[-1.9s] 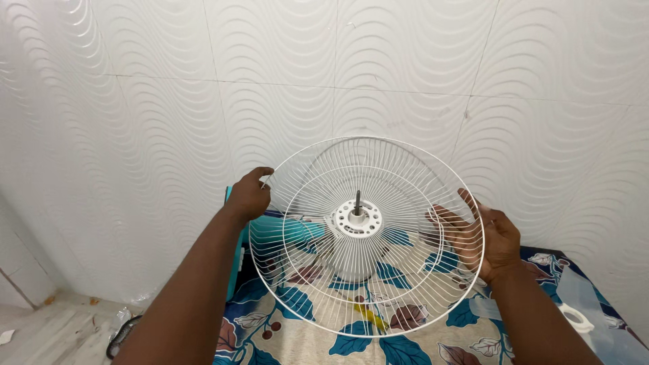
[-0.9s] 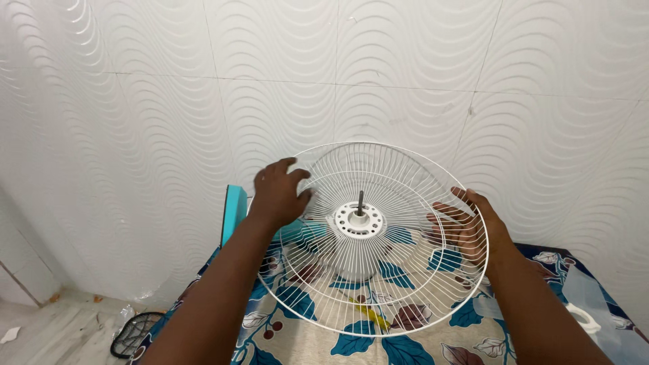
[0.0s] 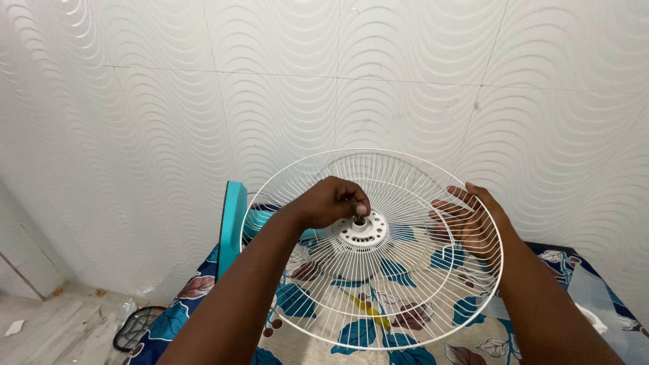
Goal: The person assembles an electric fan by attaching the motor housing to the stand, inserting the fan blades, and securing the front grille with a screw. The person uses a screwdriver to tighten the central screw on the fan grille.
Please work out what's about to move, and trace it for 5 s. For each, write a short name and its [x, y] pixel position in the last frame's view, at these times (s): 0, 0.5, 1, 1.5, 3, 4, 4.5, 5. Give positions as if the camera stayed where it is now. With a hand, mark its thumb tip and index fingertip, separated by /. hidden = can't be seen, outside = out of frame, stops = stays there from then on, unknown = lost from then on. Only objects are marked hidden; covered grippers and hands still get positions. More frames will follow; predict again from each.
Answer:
white wire fan grille: [368, 242] [363, 239] [367, 247] [364, 243] [365, 245] [365, 242] [373, 247] [380, 254]
left hand: [365, 211]/[366, 211] [362, 206]/[363, 209] [368, 221]/[376, 222] [365, 217]/[374, 217] [364, 219]/[374, 220] [370, 220]/[375, 220] [375, 215]/[378, 221] [384, 226]/[388, 229]
right hand: [467, 185]/[448, 191] [466, 197]/[443, 185] [468, 182]/[440, 181] [466, 193]/[441, 190] [469, 193]/[442, 189] [467, 202]/[450, 195] [476, 208]/[458, 201] [487, 218]/[465, 210]

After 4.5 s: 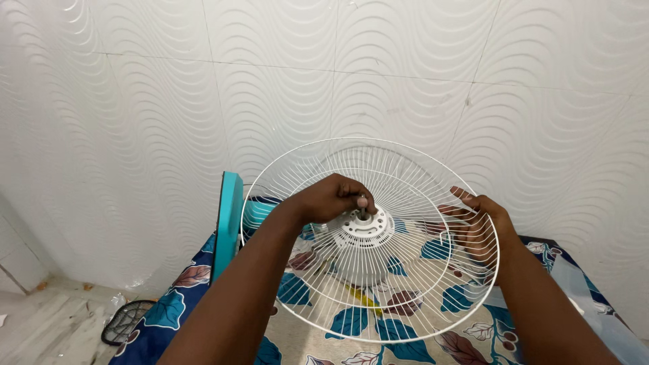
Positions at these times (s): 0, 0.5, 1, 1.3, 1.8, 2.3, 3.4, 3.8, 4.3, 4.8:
white wire fan grille: [368, 236] [375, 244] [377, 245] [377, 246] [376, 242] [374, 249] [387, 238] [387, 237] [388, 230] [379, 230]
small clear screw packet: hidden hidden hidden hidden [360, 217] hidden [396, 216] [393, 215] [396, 210] hidden
left hand: [371, 204]/[374, 211] [379, 216]/[383, 219] [377, 214]/[383, 220] [377, 217]/[383, 220] [360, 238]/[379, 217] [344, 217]/[351, 201] [248, 201]/[273, 187] [306, 234]/[328, 233] [317, 209]/[340, 204] [295, 212]/[320, 208]
right hand: [467, 199]/[449, 193] [477, 210]/[456, 202] [488, 201]/[457, 201] [480, 200]/[458, 199] [470, 199]/[469, 202] [399, 233]/[391, 199] [384, 238]/[383, 218] [375, 226]/[385, 213] [377, 219]/[387, 209] [367, 218]/[379, 210]

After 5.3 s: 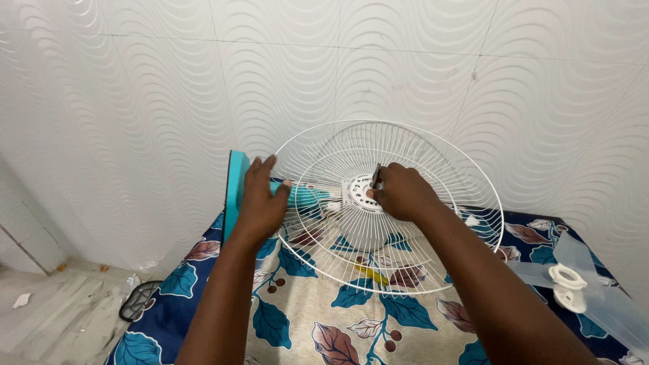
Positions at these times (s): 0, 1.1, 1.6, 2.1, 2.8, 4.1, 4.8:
white wire fan grille: [382, 204] [379, 199] [370, 199] [365, 195] [360, 193] [360, 193] [370, 193]
white plastic lock nut: [568, 276] [568, 276] [568, 276] [568, 276] [568, 276] [533, 162] [447, 184]
small clear screw packet: hidden [375, 192] hidden hidden [474, 173] hidden hidden
left hand: [289, 179]/[274, 153] [370, 203]/[355, 179] [388, 186]/[356, 154] [405, 185]/[377, 155] [468, 176]/[457, 163] [502, 220]/[476, 193] [355, 171]/[353, 170]
right hand: [368, 195]/[381, 188] [379, 204]/[380, 177] [414, 198]/[414, 177] [429, 197]/[434, 187] [485, 178]/[481, 168] [505, 168]/[524, 149] [430, 196]/[434, 170]

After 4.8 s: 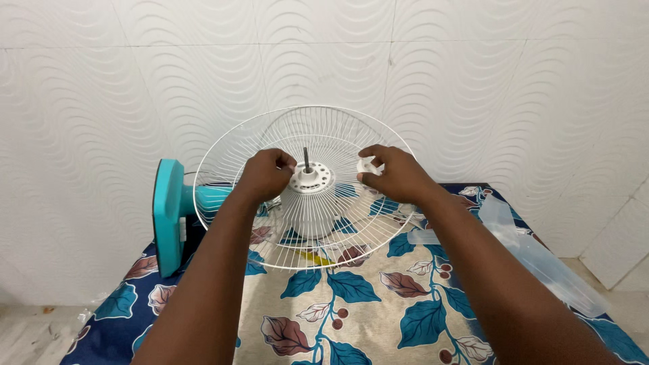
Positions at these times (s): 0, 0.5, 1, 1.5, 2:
white plastic lock nut: [371, 166] [352, 178] [326, 179] [321, 184] [319, 185]
left hand: [291, 166]/[290, 166] [288, 191]/[290, 168] [295, 176]/[306, 161] [283, 188]/[306, 167] [306, 169]/[305, 168]
right hand: [361, 180]/[363, 156] [355, 191]/[344, 169] [319, 200]/[323, 171] [309, 204]/[317, 177] [307, 206]/[318, 177]

